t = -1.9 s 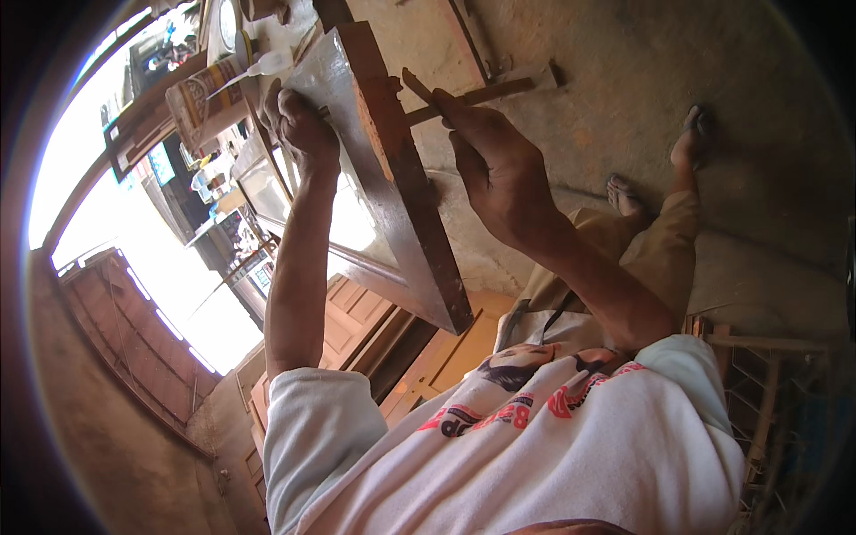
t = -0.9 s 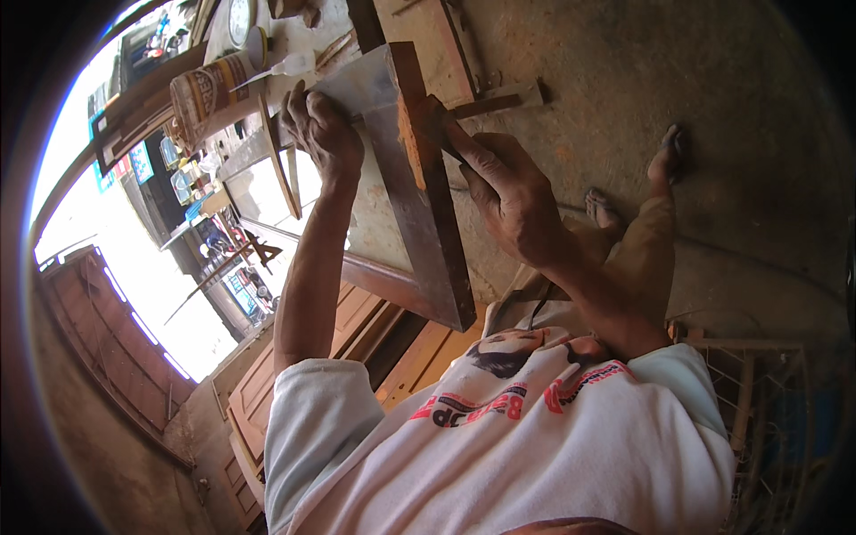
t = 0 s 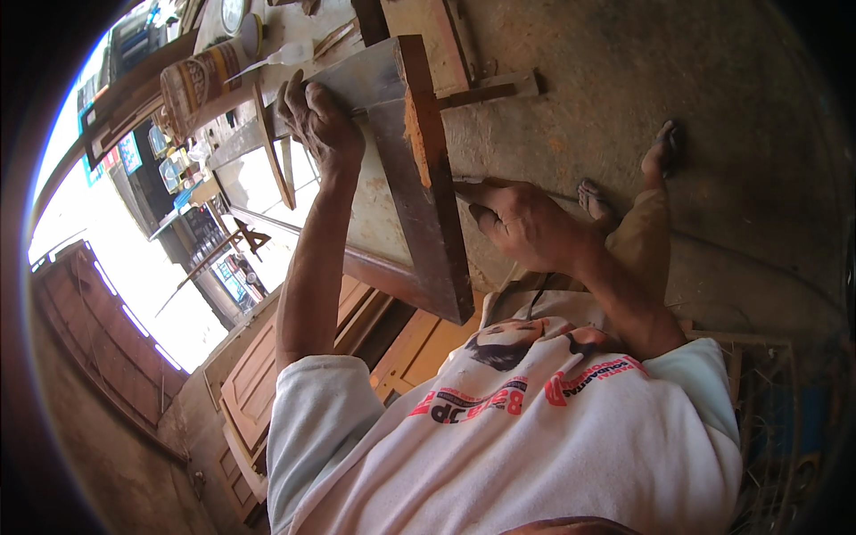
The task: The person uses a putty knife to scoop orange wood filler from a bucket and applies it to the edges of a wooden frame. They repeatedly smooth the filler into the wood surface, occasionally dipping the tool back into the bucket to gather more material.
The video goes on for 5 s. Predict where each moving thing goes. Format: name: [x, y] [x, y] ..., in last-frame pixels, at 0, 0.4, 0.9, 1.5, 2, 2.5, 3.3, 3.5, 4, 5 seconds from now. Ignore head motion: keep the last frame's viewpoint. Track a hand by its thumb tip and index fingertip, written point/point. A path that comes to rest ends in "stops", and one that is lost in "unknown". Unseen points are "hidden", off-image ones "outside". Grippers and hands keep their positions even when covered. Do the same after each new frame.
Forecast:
putty knife with wooden handle: [479, 189] [484, 148] [459, 180] [471, 181] [478, 180] [477, 122] [463, 119] [463, 189] [454, 131] [476, 143]
right hand: [477, 206]/[447, 173] [489, 169]/[471, 122] [472, 205]/[453, 152] [485, 206]/[461, 158] [499, 209]/[468, 166] [486, 121]/[472, 108] [459, 125]/[457, 117] [454, 180]/[452, 173] [450, 137]/[455, 123] [466, 162]/[462, 111]

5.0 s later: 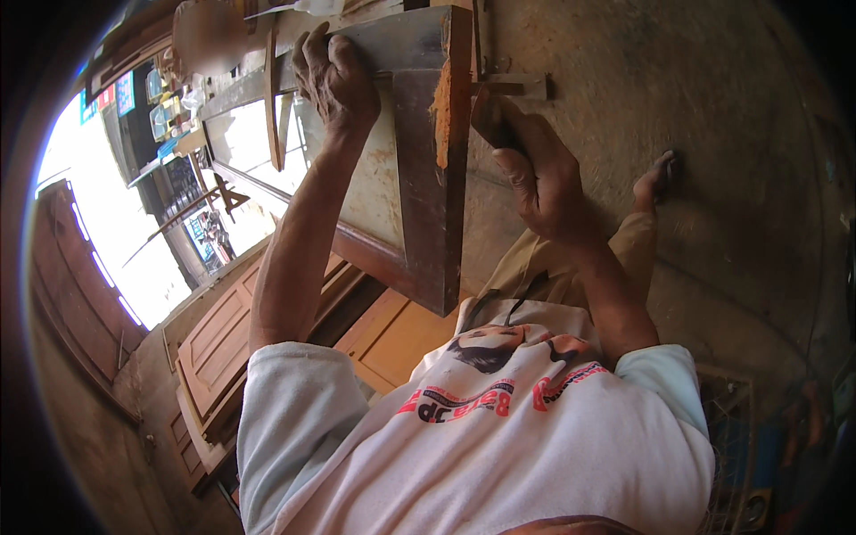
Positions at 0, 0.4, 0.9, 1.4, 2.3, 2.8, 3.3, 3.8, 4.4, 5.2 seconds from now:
putty knife with wooden handle: [504, 138] [479, 141] [500, 90] [580, 106] [486, 13] [483, 23] [537, 56] [529, 128] [493, 146] [528, 144]
left hand: [339, 41]/[326, 25] [340, 43]/[326, 25] [336, 45]/[323, 30] [343, 47]/[326, 32] [352, 36]/[330, 23] [351, 36]/[332, 21] [350, 31]/[331, 19] [354, 25]/[334, 13] [357, 21]/[334, 10] [348, 26]/[329, 14]
right hand: [490, 155]/[497, 102] [469, 159]/[466, 103] [491, 115]/[489, 53] [561, 110]/[544, 70] [514, 12]/[526, 10] [505, 20]/[511, 14] [536, 66]/[520, 36] [522, 136]/[514, 103] [489, 152]/[488, 109] [523, 162]/[512, 125]

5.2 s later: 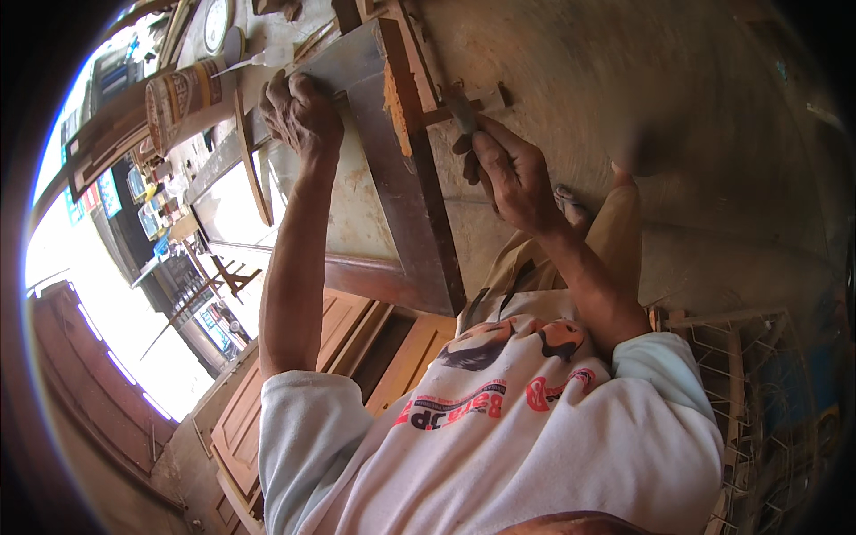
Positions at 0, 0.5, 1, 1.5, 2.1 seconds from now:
putty knife with wooden handle: [472, 127] [444, 126] [461, 126] [417, 121] [411, 109]
left hand: [298, 76]/[281, 72] [295, 80]/[278, 75] [280, 102]/[274, 91] [270, 115]/[272, 97] [273, 111]/[271, 94]
right hand: [473, 143]/[454, 117] [442, 112]/[436, 129] [466, 138]/[444, 109] [417, 142]/[403, 97] [411, 129]/[407, 77]

